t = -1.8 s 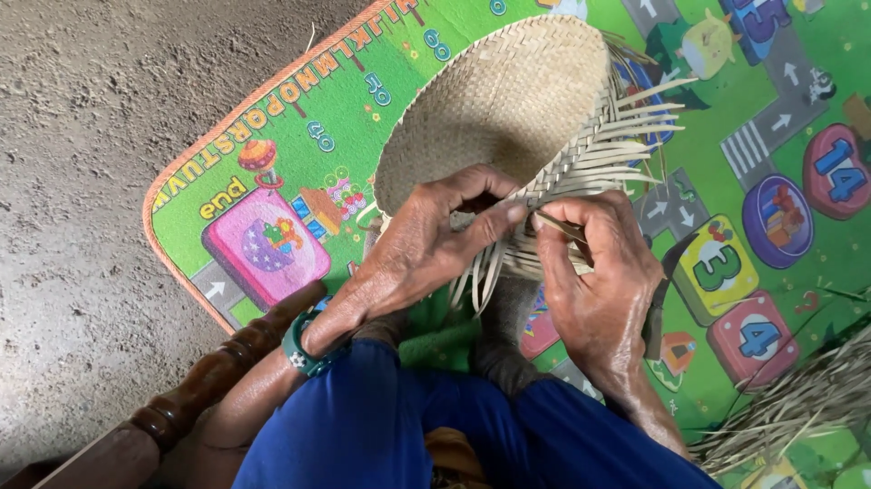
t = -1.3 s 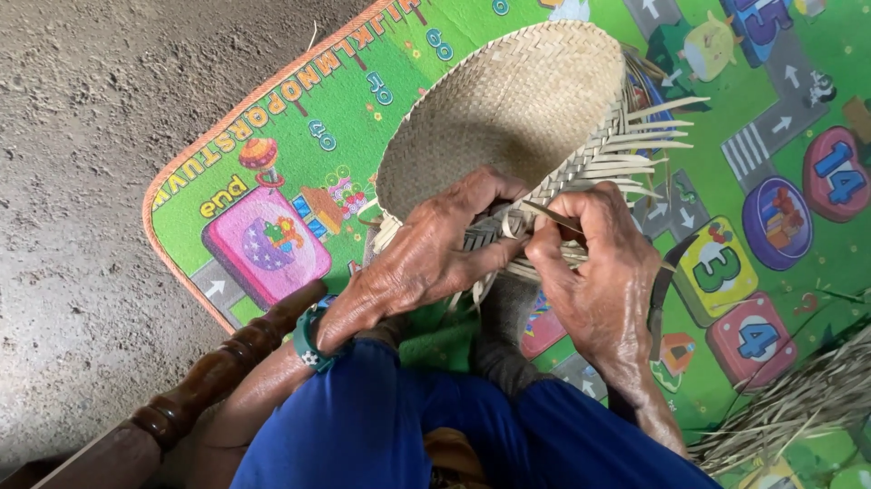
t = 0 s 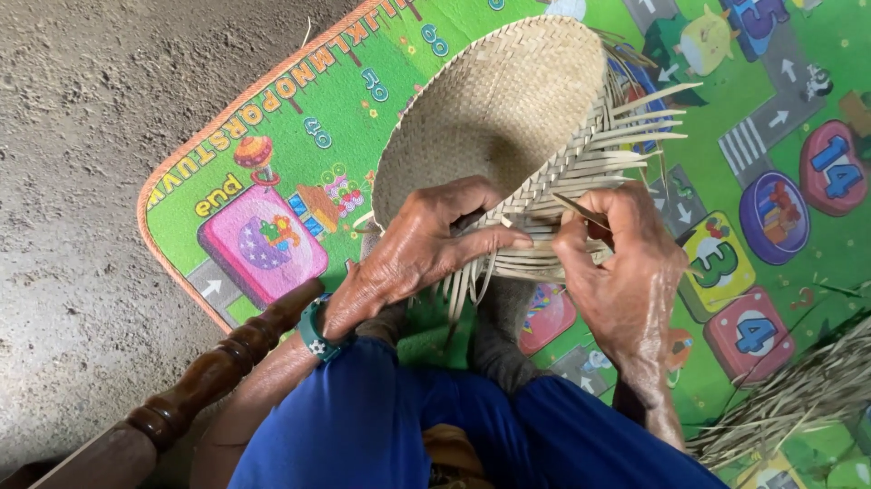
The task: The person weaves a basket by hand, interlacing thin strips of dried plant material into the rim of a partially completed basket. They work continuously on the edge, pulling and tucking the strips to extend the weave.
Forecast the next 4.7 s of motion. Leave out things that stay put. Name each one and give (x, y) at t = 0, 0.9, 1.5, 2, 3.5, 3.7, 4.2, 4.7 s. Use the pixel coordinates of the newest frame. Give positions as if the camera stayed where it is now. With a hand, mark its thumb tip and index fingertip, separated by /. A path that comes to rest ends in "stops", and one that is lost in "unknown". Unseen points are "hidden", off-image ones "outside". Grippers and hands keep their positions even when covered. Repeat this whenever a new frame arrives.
partly woven straw basket: (504, 152) (497, 159) (478, 148) (481, 144) (477, 162) (484, 165) (508, 176) (502, 178)
thin pointed weaving stick: (612, 231) (642, 243) (659, 247) (639, 241) (616, 209) (622, 206) (594, 215) (598, 223)
left hand: (521, 246)/(494, 230) (499, 210)/(478, 233) (471, 179)/(448, 223) (475, 176)/(435, 215) (492, 225)/(486, 207) (478, 233)/(501, 152) (482, 177)/(481, 172) (475, 198)/(426, 183)
right hand: (578, 217)/(584, 218) (594, 225)/(594, 222) (589, 209)/(514, 209) (571, 210)/(504, 197) (525, 197)/(528, 197) (520, 196)/(524, 193) (512, 194)/(510, 192) (520, 189)/(511, 184)

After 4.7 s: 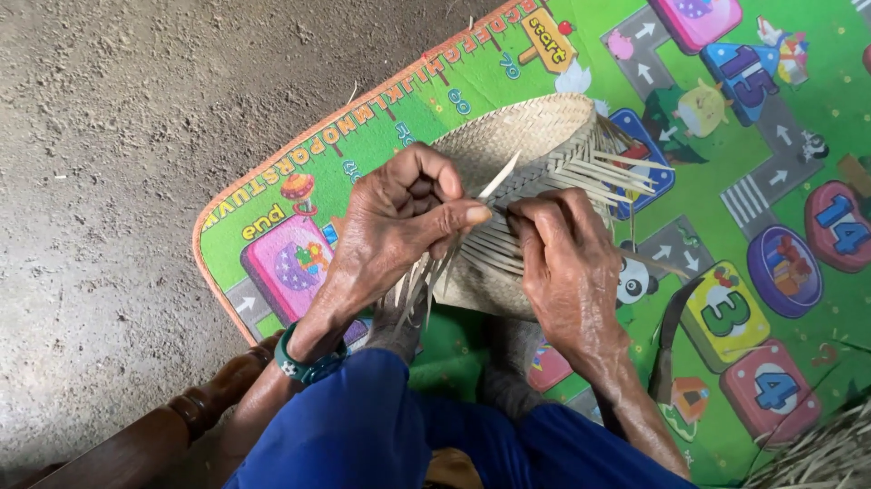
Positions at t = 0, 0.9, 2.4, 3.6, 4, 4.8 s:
partly woven straw basket: (506, 201) (499, 201) (495, 198) (499, 183) (496, 181) (494, 188)
thin pointed weaving stick: (585, 242) (589, 237) (593, 237) (597, 260) (599, 261) (645, 250)
left hand: (483, 212)/(446, 199) (443, 216)/(435, 220) (449, 208)/(443, 218) (499, 210)/(505, 217) (504, 217)/(513, 218) (491, 217)/(488, 227)
right hand: (522, 213)/(515, 209) (508, 224)/(517, 223) (505, 221)/(532, 223) (530, 240)/(543, 225) (540, 228)/(537, 224) (608, 225)/(609, 233)

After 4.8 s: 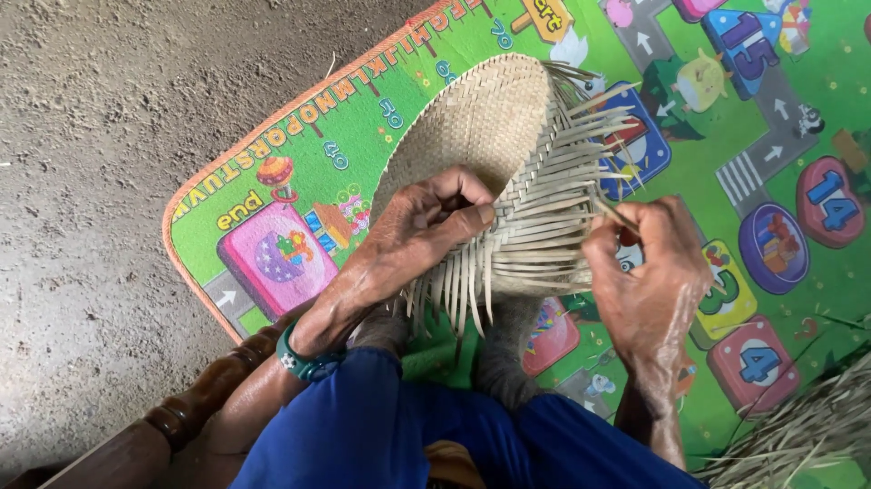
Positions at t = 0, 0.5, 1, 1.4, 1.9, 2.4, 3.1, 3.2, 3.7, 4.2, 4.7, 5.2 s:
partly woven straw basket: (493, 177) (493, 177) (493, 174) (479, 171) (477, 171) (480, 173) (476, 174) (474, 176) stops
thin pointed weaving stick: (653, 242) (641, 235) (646, 232) (682, 256) (637, 230) (653, 196) (613, 200) (607, 202) (598, 218) (591, 231) stops
left hand: (491, 211)/(488, 221) (495, 223)/(483, 208) (478, 207)/(470, 219) (473, 185)/(476, 212) (473, 183)/(456, 221) (480, 213)/(495, 209) (493, 227)/(511, 164) (473, 234)/(502, 165) (484, 201)/(492, 192) (458, 188)/(448, 177) (440, 203)/(431, 221) (423, 206)/(414, 211)
right hand: (614, 214)/(616, 223) (601, 209)/(603, 216) (614, 216)/(617, 214) (591, 224)/(565, 210) (548, 206)/(517, 207) (565, 204)/(516, 198) (522, 192)/(529, 190) (519, 193)/(520, 184) (513, 197)/(517, 199) (508, 194)/(509, 194) (496, 204)/(501, 206) (491, 208)/(505, 209)

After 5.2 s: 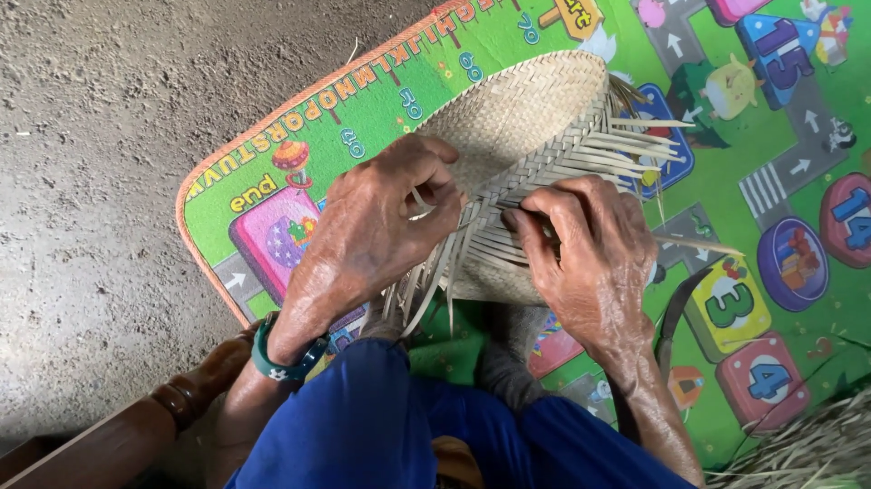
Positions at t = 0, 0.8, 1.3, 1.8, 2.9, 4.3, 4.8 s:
partly woven straw basket: (506, 177) (513, 180) (518, 182) (516, 181) (518, 175) (520, 160) (529, 166)
thin pointed weaving stick: (619, 231) (621, 225) (620, 204) (617, 204) (615, 194) (619, 236) (614, 229)
left hand: (446, 200)/(438, 204) (465, 196)/(456, 207) (442, 213)/(455, 180) (464, 192)/(462, 190) (486, 195)/(492, 191) (532, 193)/(542, 185) (540, 220)/(558, 214)
right hand: (515, 206)/(531, 208) (501, 208)/(556, 204) (515, 204)/(554, 154) (510, 203)/(550, 155) (519, 199)/(558, 149) (554, 205)/(560, 197) (562, 211)/(576, 211)

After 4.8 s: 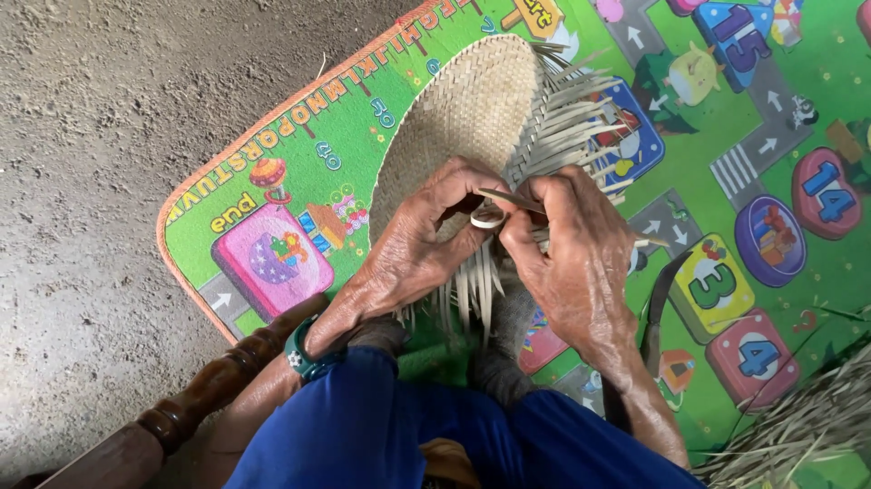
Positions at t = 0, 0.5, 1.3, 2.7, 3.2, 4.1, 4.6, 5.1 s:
partly woven straw basket: (483, 163) (479, 165) (477, 166) (479, 172) (479, 171) (482, 173) (490, 182) (492, 179)
thin pointed weaving stick: (572, 217) (607, 208) (634, 216) (629, 230) (635, 223) (602, 213) (585, 232) (587, 227)
left hand: (498, 214)/(514, 206) (469, 235)/(506, 223) (476, 206)/(460, 221) (476, 182)/(470, 208) (466, 201)/(483, 194) (485, 196)/(487, 141) (473, 204)/(475, 200) (429, 190)/(431, 173)
right hand: (521, 204)/(534, 203) (571, 192)/(575, 186) (589, 189)/(598, 184) (545, 204)/(505, 201) (569, 203)/(503, 202) (520, 196)/(532, 184) (516, 195)/(518, 199) (508, 198)/(510, 193)

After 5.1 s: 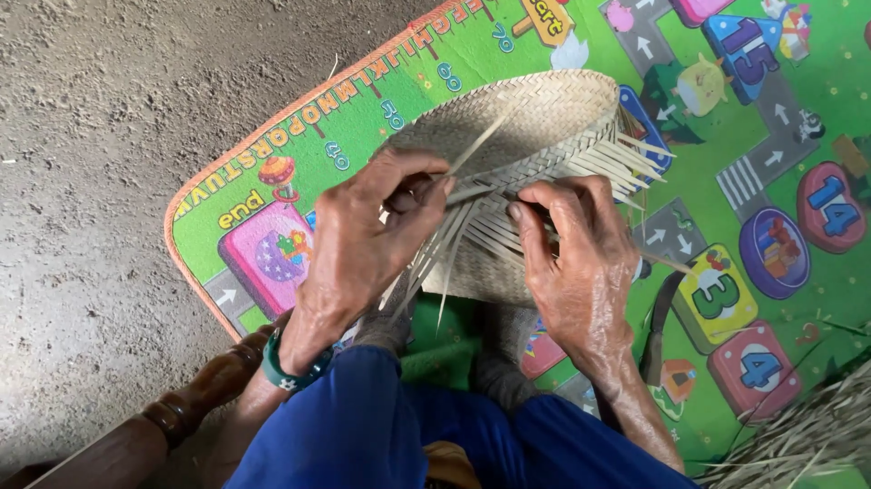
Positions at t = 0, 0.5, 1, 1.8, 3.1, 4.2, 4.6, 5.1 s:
partly woven straw basket: (506, 183) (495, 176) (501, 182) (500, 182) (499, 179) (511, 194) (504, 189) (522, 175)
thin pointed weaving stick: (599, 234) (595, 226) (595, 227) (609, 223) (615, 221) (587, 221) (604, 260) (635, 214)
left hand: (444, 192)/(447, 176) (457, 195)/(462, 180) (460, 179)/(467, 185) (439, 214)/(433, 220) (437, 197)/(430, 213) (468, 187)/(448, 195) (482, 194)/(460, 210) (538, 165)/(544, 164)
right hand: (521, 202)/(523, 198) (564, 218)/(496, 182) (533, 196)/(520, 184) (523, 197)/(526, 200) (505, 202)/(531, 197) (510, 215)/(540, 193) (537, 237)/(551, 229) (580, 171)/(576, 158)

